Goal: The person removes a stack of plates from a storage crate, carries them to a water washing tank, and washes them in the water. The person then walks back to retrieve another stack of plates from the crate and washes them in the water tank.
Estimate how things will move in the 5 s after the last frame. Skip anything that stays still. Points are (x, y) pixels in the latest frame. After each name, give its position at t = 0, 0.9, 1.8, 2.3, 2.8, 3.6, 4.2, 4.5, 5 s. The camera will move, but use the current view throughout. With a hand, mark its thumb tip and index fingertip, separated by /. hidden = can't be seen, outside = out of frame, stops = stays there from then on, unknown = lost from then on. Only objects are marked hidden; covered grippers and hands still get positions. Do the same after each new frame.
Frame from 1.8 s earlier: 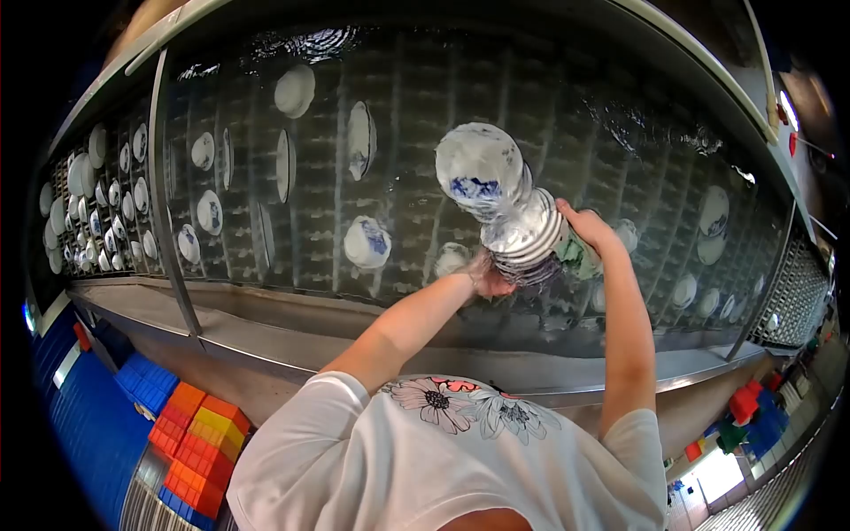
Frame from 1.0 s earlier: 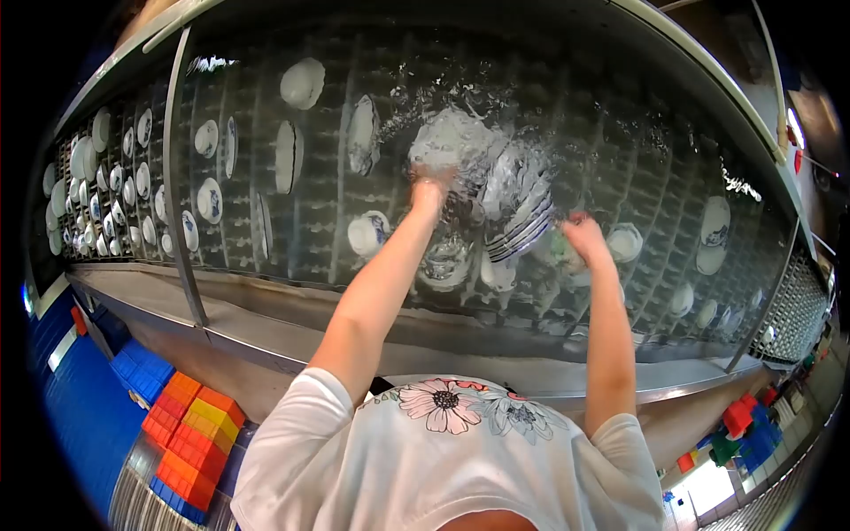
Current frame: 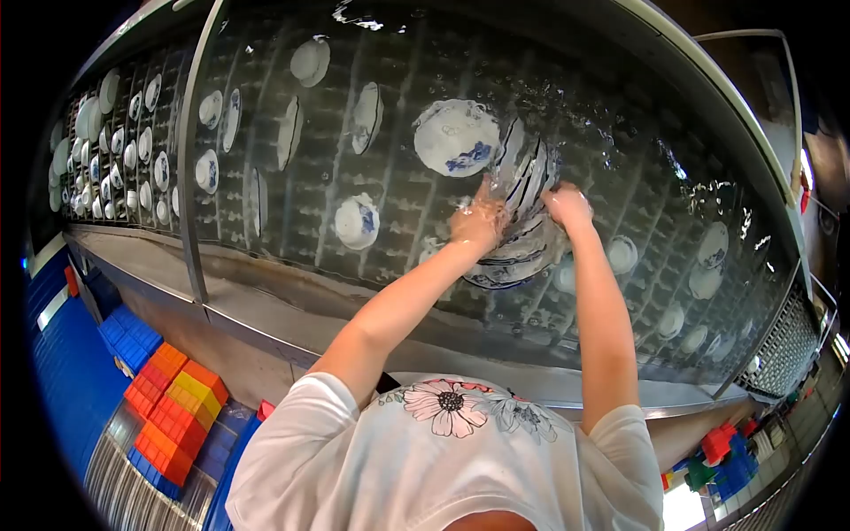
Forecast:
stack of blue-and-white plates: (511, 212) (481, 244) (452, 238) stops
green scouring cloth: hidden hidden hidden hidden hidden (449, 205) (438, 197) (425, 196) (451, 211)
blue-and-white plate: hidden hidden (552, 152) (519, 138) (409, 115) stops
blue-and-white plate: hidden hidden (486, 101) (463, 121) (354, 191) (326, 186) (301, 181) stops
blue-and-white plate: hidden hidden hidden hidden (384, 126) (369, 125) (344, 85) (319, 90) (326, 98)
left hand: (500, 220)/(501, 203) (429, 200)/(418, 185) (482, 126)/(476, 101) (457, 155)/(451, 136) (364, 223)/(354, 213) (380, 150)/(381, 136) (329, 98)/(324, 89) (340, 107)/(326, 85) (325, 116)/(310, 105)
right hand: (543, 191)/(556, 190) (464, 186)/(496, 188) (572, 174)/(580, 180) (539, 165)/(556, 166) (446, 165)/(473, 157) (426, 171)/(448, 168) (417, 157)/(440, 158) (415, 162)/(434, 157) (460, 187)/(469, 189)

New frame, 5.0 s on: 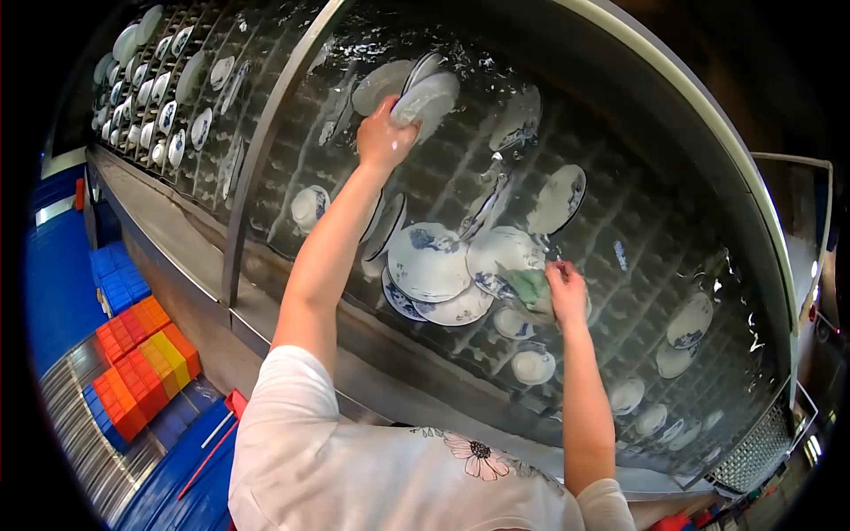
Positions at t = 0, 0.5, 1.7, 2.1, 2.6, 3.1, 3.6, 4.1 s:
stack of blue-and-white plates: (433, 272) (433, 272) (433, 272) (433, 272) (433, 272) (433, 272) (340, 234) (422, 303)
green scouring cloth: (527, 287) (516, 308) (494, 254) (488, 297) (482, 329) (447, 328) (386, 277) (463, 353)
blue-and-white plate: (425, 104) (418, 170) (378, 145) (365, 140) (345, 142) hidden hidden hidden
blue-and-white plate: (505, 259) (481, 259) (494, 222) (354, 195) stops
left hand: (415, 125)/(398, 103) (412, 186)/(407, 171) (357, 145)/(362, 142) (359, 149)/(353, 140) (319, 147)/(313, 147) (321, 201)/(296, 198) (332, 254)/(322, 238) (395, 319)/(389, 295)
right hand: (548, 266)/(551, 267) (517, 271)/(524, 274) (501, 236)/(513, 247) (487, 263)/(496, 273) (485, 300)/(491, 307) (434, 296)/(439, 298) (378, 256)/(388, 258) (462, 329)/(466, 313)

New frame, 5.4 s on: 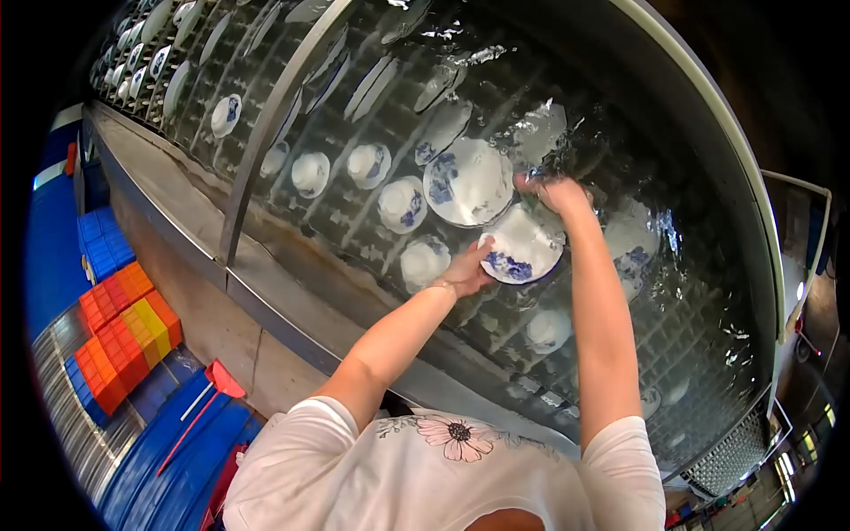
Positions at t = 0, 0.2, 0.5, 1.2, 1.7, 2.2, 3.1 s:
stack of blue-and-white plates: (469, 182) (469, 182) (454, 173) (474, 251) (459, 265) (381, 300) (381, 300)
green scouring cloth: (538, 206) (551, 235) (568, 245) (502, 190) (550, 323) (519, 412) (515, 414)
blue-and-white plate: (521, 244) (507, 235) (551, 210) (492, 151) (459, 190) stops
left hand: (490, 241)/(496, 238) (472, 228)/(484, 226) (453, 192)/(470, 201) (471, 257)/(475, 274) (452, 247)/(459, 263) (442, 228)/(448, 246) (459, 246)/(469, 249)
right hand: (527, 176)/(549, 167) (542, 235)/(544, 216) (577, 231)/(582, 233) (517, 172)/(529, 179) (567, 305)/(564, 311) (529, 405)/(533, 407) (527, 414)/(528, 417)

